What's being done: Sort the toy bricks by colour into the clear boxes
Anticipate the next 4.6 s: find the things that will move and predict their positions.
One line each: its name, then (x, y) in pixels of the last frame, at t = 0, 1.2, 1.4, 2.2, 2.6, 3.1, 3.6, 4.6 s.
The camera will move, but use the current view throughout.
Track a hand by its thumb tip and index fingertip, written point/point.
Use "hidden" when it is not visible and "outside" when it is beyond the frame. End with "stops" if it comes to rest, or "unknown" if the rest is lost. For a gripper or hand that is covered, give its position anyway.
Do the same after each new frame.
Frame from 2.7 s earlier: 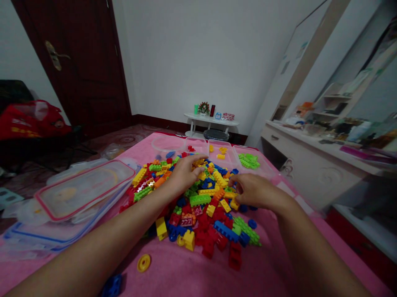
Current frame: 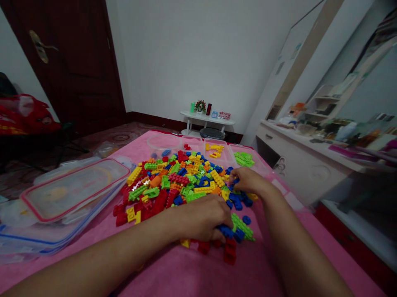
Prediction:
long blue brick: hidden (203, 185) (201, 178) (163, 136) hidden hidden hidden hidden
small blue brick: (105, 284) (105, 284) (105, 284) (105, 284) (105, 284) (105, 284) (97, 282) (183, 166)
handful of blue bricks: hidden hidden hidden hidden hidden hidden (171, 147) (185, 165)
right hand: (238, 188)/(232, 184) (203, 173)/(204, 153) (209, 168)/(208, 157) (222, 163)/(220, 164) (240, 196)/(241, 196) (225, 171)/(222, 166) outside/(97, 285) (177, 186)/(174, 185)

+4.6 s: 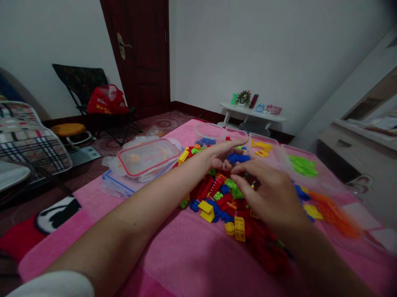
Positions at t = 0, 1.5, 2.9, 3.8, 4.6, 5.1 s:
handful of blue bricks: (238, 158) (196, 204) (223, 116) hidden hidden hidden
left hand: (248, 139)/(252, 157) (198, 209)/(194, 207) (222, 103)/(228, 111) (266, 186)/(267, 183) (264, 187)/(265, 185) (273, 178)/(280, 178)
right hand: (235, 177)/(230, 175) (236, 226)/(228, 225) (299, 149)/(296, 147) (300, 199)/(293, 191) (309, 214)/(310, 210) (300, 210)/(299, 204)

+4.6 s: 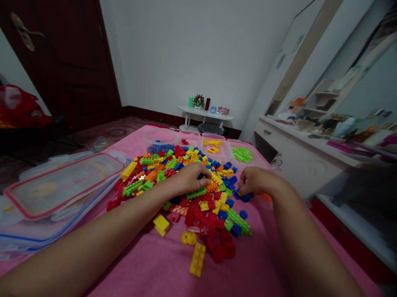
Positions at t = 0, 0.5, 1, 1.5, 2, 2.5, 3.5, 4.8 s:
handful of blue bricks: hidden hidden (206, 179) (198, 179) (197, 177) (197, 176) (200, 175) hidden
left hand: (210, 181)/(212, 179) (213, 172)/(219, 170) (213, 156)/(226, 168) (215, 167)/(218, 167) (215, 166)/(217, 166) (212, 166)/(217, 166) (211, 168)/(216, 168) (180, 131)/(179, 131)
right hand: (244, 194)/(245, 190) (239, 192)/(239, 187) (234, 163)/(235, 164) (241, 186)/(239, 185) (244, 187)/(241, 181) (237, 185)/(237, 181) (241, 198)/(235, 189) (234, 161)/(232, 159)

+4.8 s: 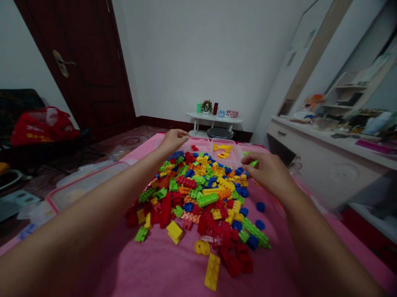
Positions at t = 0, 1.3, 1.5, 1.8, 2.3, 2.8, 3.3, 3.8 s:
handful of blue and yellow bricks: hidden hidden hidden hidden (212, 170) (214, 176) (204, 168) (213, 177)
left hand: (189, 139)/(189, 138) (213, 178)/(213, 174) (218, 184)/(214, 178) (206, 189)/(209, 184) (213, 167)/(205, 177) (215, 165)/(225, 173) (207, 157)/(216, 164) unknown
right hand: (246, 167)/(243, 165) (243, 183)/(243, 180) (240, 183)/(234, 178) (238, 188)/(238, 181) (235, 172)/(237, 168) (215, 173)/(215, 162) (223, 161)/(223, 157) (218, 169)/(214, 165)

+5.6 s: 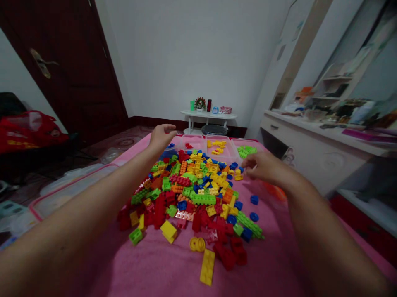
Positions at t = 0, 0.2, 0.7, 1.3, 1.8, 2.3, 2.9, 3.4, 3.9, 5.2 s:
handful of blue bricks: hidden hidden hidden (203, 164) (211, 176) (201, 172) (201, 175) (201, 176) (192, 159) hidden
left hand: (178, 134)/(178, 131) (205, 165)/(207, 164) (203, 185)/(210, 181) (205, 167)/(208, 162) (210, 158)/(223, 173) (209, 163)/(213, 167) (211, 165)/(215, 169) (208, 162)/(214, 167) (197, 147)/(201, 150) (199, 177)/(200, 173)
right hand: (248, 174)/(243, 172) (251, 194)/(241, 187) (236, 184)/(229, 182) (240, 208)/(234, 201) (224, 170)/(224, 162) (249, 193)/(245, 189) (228, 177)/(229, 174) (223, 166)/(222, 165) (217, 154)/(216, 156) (217, 170)/(217, 166)

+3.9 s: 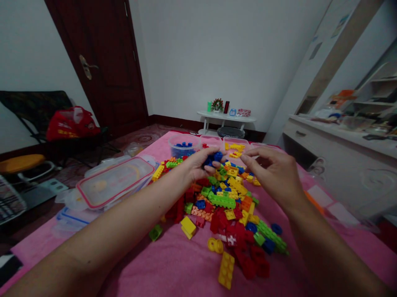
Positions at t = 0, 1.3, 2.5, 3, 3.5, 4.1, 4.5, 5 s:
handful of yellow bricks: hidden hidden (245, 158) (234, 149) stops
handful of small yellow bricks: hidden hidden hidden hidden hidden (211, 153) (219, 145) (228, 164)
left hand: (220, 147)/(225, 150) (219, 178)/(219, 174) (215, 157)/(218, 157) (209, 174)/(221, 169) (210, 171)/(216, 168) (217, 158)/(214, 163) (217, 147)/(217, 150) (225, 164)/(228, 157)
right hand: (244, 157)/(242, 159) (237, 173)/(237, 169) (249, 147)/(242, 147) (241, 148)/(241, 147) (237, 176)/(239, 177) (244, 192)/(240, 189) (234, 163)/(237, 161) (228, 154)/(228, 157)

